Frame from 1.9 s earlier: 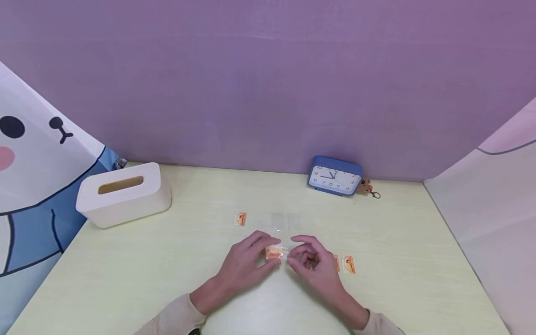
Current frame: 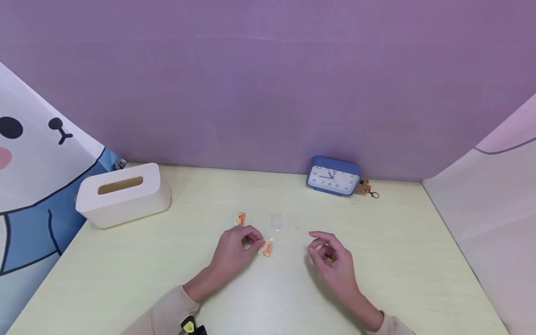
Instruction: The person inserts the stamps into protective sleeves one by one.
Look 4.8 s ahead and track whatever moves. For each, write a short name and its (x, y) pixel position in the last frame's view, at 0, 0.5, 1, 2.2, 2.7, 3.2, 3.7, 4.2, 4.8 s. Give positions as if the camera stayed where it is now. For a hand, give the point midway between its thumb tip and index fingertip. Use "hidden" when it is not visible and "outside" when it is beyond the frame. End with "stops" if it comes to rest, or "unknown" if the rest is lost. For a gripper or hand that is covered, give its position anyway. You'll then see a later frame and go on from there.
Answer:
orange stamp: (267, 249) (261, 237) (258, 230) (257, 223) stops
clear plastic sleeve: (267, 248) (261, 235) (258, 228) (257, 221) stops
orange stamp: (335, 262) (335, 262) (335, 262) (335, 262) (333, 261) (331, 260) (332, 263) (331, 258) (330, 252)
left hand: (261, 244) (255, 231) (252, 226) (249, 218) (250, 216) (251, 217) (250, 215) (251, 216) (269, 218)
right hand: (308, 244) (317, 241) (325, 242) (329, 261) (328, 262) (329, 262) (330, 258) (331, 253) (334, 247)

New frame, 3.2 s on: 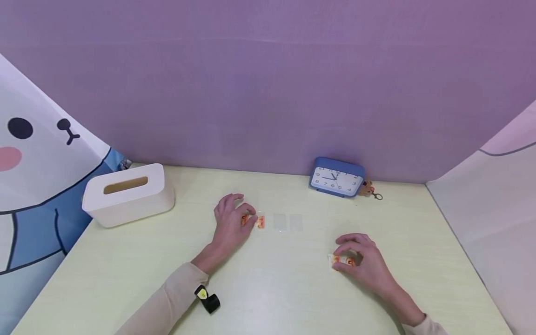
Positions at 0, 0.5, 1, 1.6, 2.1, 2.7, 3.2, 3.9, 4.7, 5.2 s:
orange stamp: (334, 261) (335, 264) (334, 258) (333, 253) (331, 254) (331, 254) (328, 255) (319, 252) (306, 251) (298, 247)
clear plastic sleeve: (280, 222) (280, 222) (280, 222) (280, 222) (280, 222) (280, 226) (279, 231) (279, 238) (276, 240) (281, 244)
left hand: (254, 217) (253, 216) (254, 217) (272, 219) (280, 222) (278, 229) (278, 234) (279, 241) (278, 248) (278, 252)
right hand: (333, 263) (334, 259) (334, 253) (337, 248) (335, 249) (334, 249) (332, 250) (325, 249) (310, 247) (303, 246)

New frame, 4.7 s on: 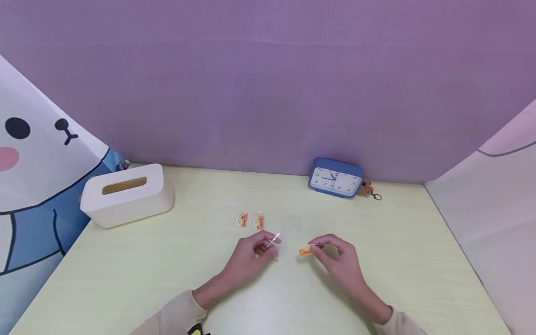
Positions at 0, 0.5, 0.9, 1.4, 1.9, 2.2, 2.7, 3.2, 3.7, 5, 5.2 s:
orange stamp: (306, 251) (297, 248) (296, 249) (295, 252) (294, 254) (292, 258) (290, 259) (292, 256) (290, 257) (285, 253) (285, 253)
clear plastic sleeve: (276, 240) (280, 245) (282, 253) (285, 256) (284, 256) (283, 256) (282, 258) (278, 257) (281, 256) stops
left hand: (277, 248) (277, 253) (279, 257) (279, 259) (280, 261) (279, 263) (282, 261) (282, 259) (284, 259) (282, 254) (282, 254)
right hand: (309, 247) (302, 246) (301, 250) (301, 251) (298, 254) (296, 257) stops

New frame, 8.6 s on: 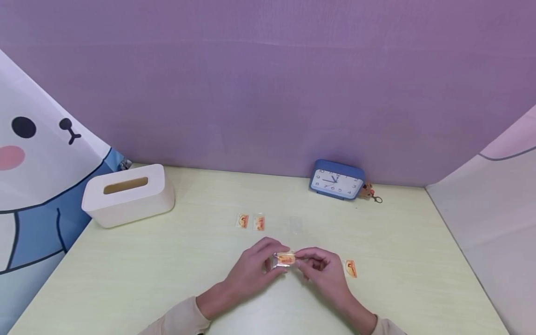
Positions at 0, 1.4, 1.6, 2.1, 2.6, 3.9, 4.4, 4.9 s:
orange stamp: (286, 259) (285, 258) (288, 262) (290, 267) (290, 266) (278, 238) (278, 228) (277, 225)
clear plastic sleeve: (284, 260) (284, 258) (288, 261) (290, 265) (290, 264) (278, 237) (278, 227) (277, 225)
left hand: (286, 262) (287, 261) (286, 260) (285, 264) (283, 266) (271, 236) (269, 227) (269, 224)
right hand: (293, 261) (293, 259) (294, 259) (294, 259) (296, 257) (336, 253) (345, 254) (345, 263)

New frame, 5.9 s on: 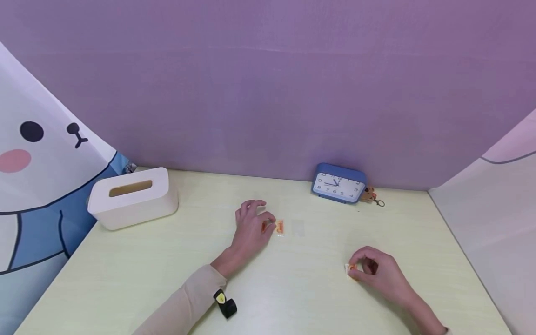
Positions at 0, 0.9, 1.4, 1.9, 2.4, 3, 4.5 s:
orange stamp: (350, 269) (346, 267) (345, 268) (345, 268) (343, 264) (325, 268) (303, 260)
clear plastic sleeve: (298, 228) (298, 228) (298, 228) (298, 229) (295, 228) (283, 237) (287, 262)
left hand: (273, 224) (285, 222) (297, 226) (298, 230) (296, 227) (287, 235) (284, 264)
right hand: (348, 270) (348, 262) (349, 262) (348, 262) (347, 260) (328, 264) (308, 262)

